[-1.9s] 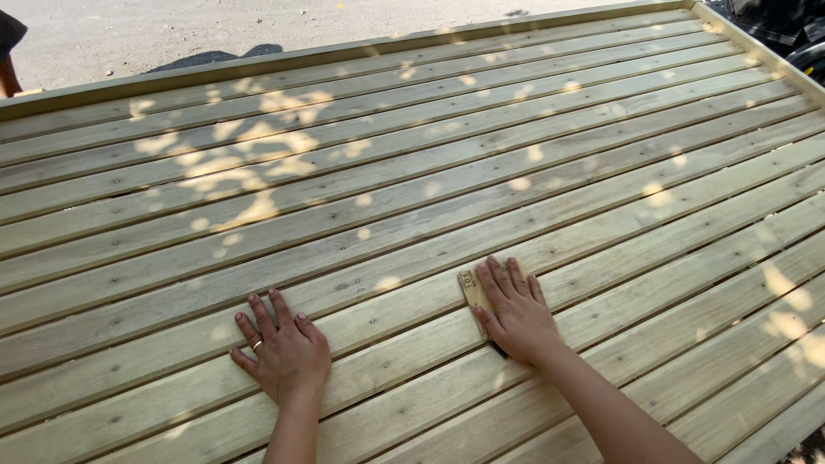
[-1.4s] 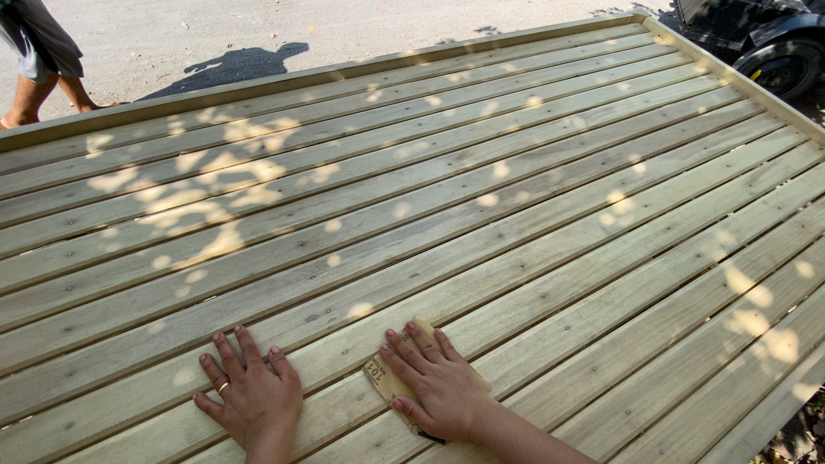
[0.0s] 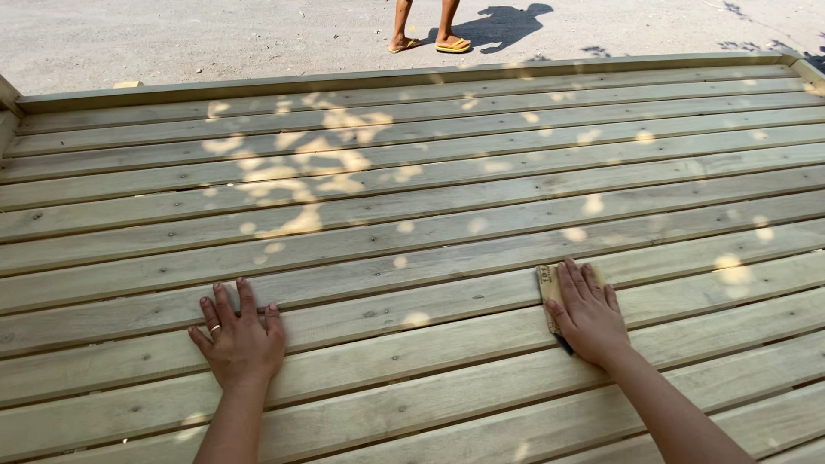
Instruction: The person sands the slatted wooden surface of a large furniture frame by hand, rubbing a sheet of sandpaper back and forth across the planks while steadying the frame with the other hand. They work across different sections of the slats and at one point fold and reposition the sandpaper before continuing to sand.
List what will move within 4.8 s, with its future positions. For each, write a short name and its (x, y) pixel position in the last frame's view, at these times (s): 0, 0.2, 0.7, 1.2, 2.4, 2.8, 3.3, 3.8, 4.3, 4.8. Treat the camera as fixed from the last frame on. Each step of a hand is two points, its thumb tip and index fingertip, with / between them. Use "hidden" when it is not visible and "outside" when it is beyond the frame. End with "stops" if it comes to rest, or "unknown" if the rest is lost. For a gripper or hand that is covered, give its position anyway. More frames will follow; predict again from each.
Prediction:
tan sandpaper sheet: (575, 300) (551, 237) (346, 228) (579, 264) (563, 371) (323, 431) (376, 357) (338, 308) (430, 307) (167, 388)
left hand: (269, 308)/(237, 281) (271, 313)/(238, 284) (263, 316)/(224, 289) (283, 295)/(248, 270) (218, 389)/(189, 352) (209, 393)/(186, 354) (237, 370)/(193, 342) (241, 368)/(200, 338) (115, 361)/(73, 334) (61, 366)/(20, 346)
right hand: (547, 298)/(562, 259) (522, 225)/(547, 202) (321, 234)/(324, 203) (549, 254)/(570, 228) (518, 351)/(531, 315) (277, 452)/(262, 404) (339, 360)/(338, 320) (299, 311)/(302, 273) (398, 306)/(402, 270) (119, 444)/(102, 401)

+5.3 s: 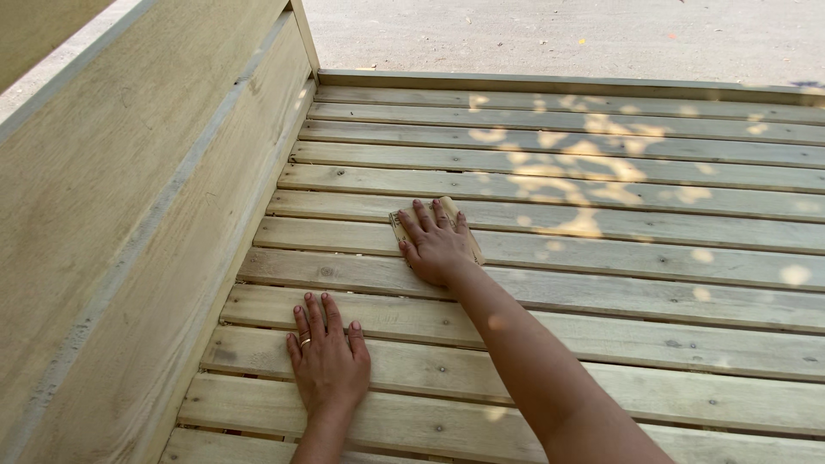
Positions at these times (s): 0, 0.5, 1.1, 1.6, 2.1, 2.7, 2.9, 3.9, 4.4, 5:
tan sandpaper sheet: (437, 236) (458, 298) (486, 379) (371, 291) (522, 249) (567, 338) (497, 243) (532, 248) (683, 386) outside
left hand: (354, 322)/(322, 295) (356, 321)/(325, 294) (355, 318)/(325, 290) (339, 311)/(305, 282) (356, 313)/(328, 287) (354, 315)/(327, 288) (353, 314)/(324, 286) (500, 316)/(473, 278) (500, 329)/(470, 293) (518, 335)/(490, 294)
right hand: (402, 242)/(401, 212) (426, 315)/(425, 271) (447, 405)/(447, 342) (333, 315)/(325, 278) (488, 248)/(490, 216) (528, 351)/(516, 307) (459, 248)/(460, 215) (492, 246)/(494, 211) (629, 391)/(619, 338) outside/(693, 429)

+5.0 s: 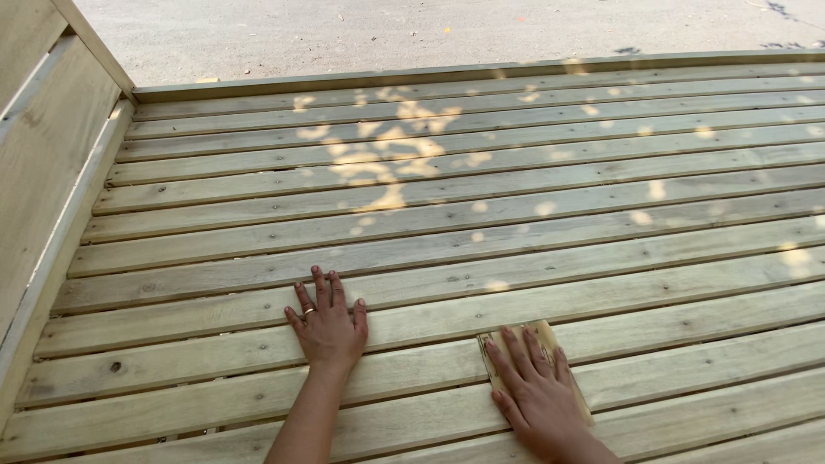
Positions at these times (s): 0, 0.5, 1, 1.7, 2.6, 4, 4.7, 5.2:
tan sandpaper sheet: (534, 374) (492, 219) (585, 360) (520, 232) (536, 225) (532, 203) (637, 307) (658, 402)
left hand: (360, 300)/(334, 270) (443, 298)/(416, 266) (451, 283)/(417, 253) (441, 274)/(416, 246) (446, 268)/(421, 240) (445, 269)/(423, 240) (445, 263)/(423, 238) (540, 332)/(516, 290)
right hand: (492, 388)/(488, 338) (461, 220)/(463, 191) (545, 374)/(539, 322) (484, 239)/(483, 208) (485, 242)/(486, 221) (498, 208)/(495, 182) (601, 308)/(600, 272) (616, 407)/(606, 360)

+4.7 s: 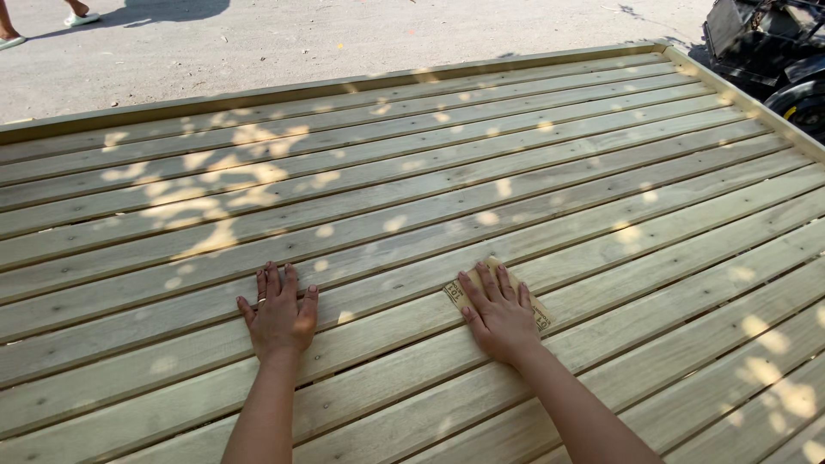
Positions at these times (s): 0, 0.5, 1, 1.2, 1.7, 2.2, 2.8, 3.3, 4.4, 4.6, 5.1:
tan sandpaper sheet: (498, 302) (518, 394) (470, 383) (481, 379) (448, 385) (421, 366) (391, 345) (386, 299) (480, 330) (481, 327) (444, 337)
left hand: (311, 290)/(286, 267) (407, 347)/(381, 307) (403, 341)/(382, 302) (401, 341)/(383, 304) (341, 354)/(319, 315) (311, 342)/(278, 316) (316, 341)/(281, 316) (317, 339)/(283, 313) (310, 341)/(277, 315) (388, 325)/(358, 295) (403, 305)/(393, 284)
right hand: (466, 309)/(463, 273) (483, 409)/(472, 362) (432, 396)/(429, 348) (444, 388)/(441, 344) (409, 400)/(406, 353) (384, 385)/(384, 340) (352, 363)/(342, 334) (345, 311)/(341, 281) (438, 335)/(433, 301) (440, 331)/(435, 299) (450, 363)/(450, 319)

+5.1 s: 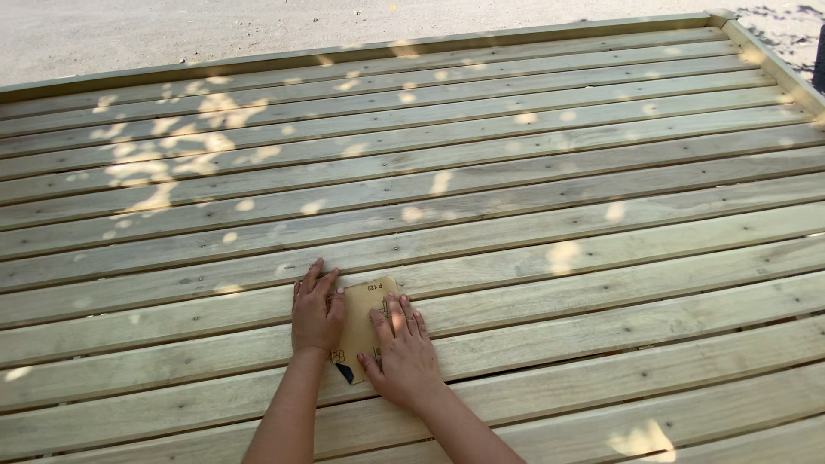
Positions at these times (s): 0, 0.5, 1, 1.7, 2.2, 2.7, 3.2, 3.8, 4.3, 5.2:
tan sandpaper sheet: (371, 327) (372, 312) (465, 308) (443, 269) (423, 236) (418, 231) (430, 236) (432, 263) (450, 311) (442, 287)
left hand: (341, 289)/(337, 266) (370, 269)/(366, 265) (386, 259)/(371, 235) (372, 254)/(353, 227) (378, 239)/(361, 213) (374, 241)/(355, 217) (384, 269)/(364, 241) stops
right hand: (362, 355)/(377, 310) (398, 314)/(403, 271) (405, 290)/(416, 250) (422, 273)/(423, 239) (402, 243)/(402, 209) (394, 230)/(401, 198) (407, 236)/(421, 204) (409, 264)/(420, 228) (426, 315)/(433, 272) (419, 289)/(427, 250)

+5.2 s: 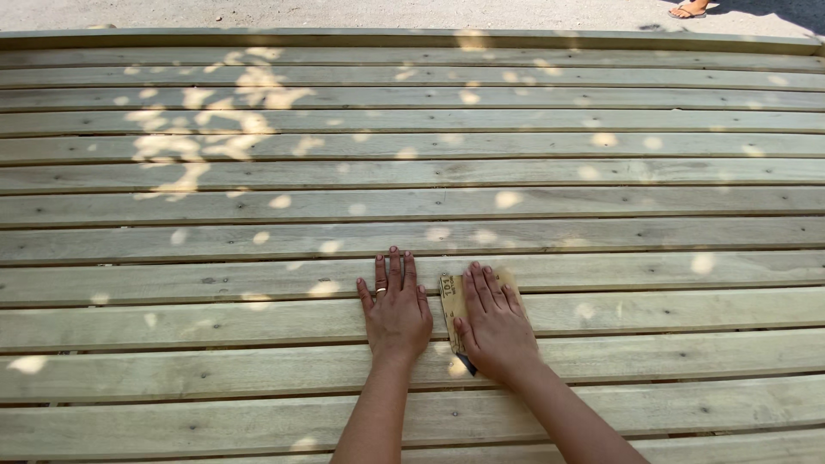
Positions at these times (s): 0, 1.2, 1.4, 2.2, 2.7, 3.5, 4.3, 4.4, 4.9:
tan sandpaper sheet: (485, 317) (537, 313) (621, 330) (708, 385) (729, 325) (718, 288) (760, 286) outside (572, 329)
left hand: (420, 287)/(407, 253) (414, 292)/(402, 257) (412, 292)/(399, 258) (620, 347)/(608, 301) (585, 314)/(571, 271) (573, 309)/(561, 268) (542, 290)/(523, 261) (544, 292)/(525, 262) (532, 279)/(522, 255)
right hand: (459, 315)/(472, 273) (508, 308)/(506, 270) (581, 313)/(600, 277) (665, 364)/(690, 329) (689, 312)/(709, 279) (684, 274)/(684, 255) (721, 265)/(731, 236) (801, 283)/(822, 256) (544, 331)/(533, 288)

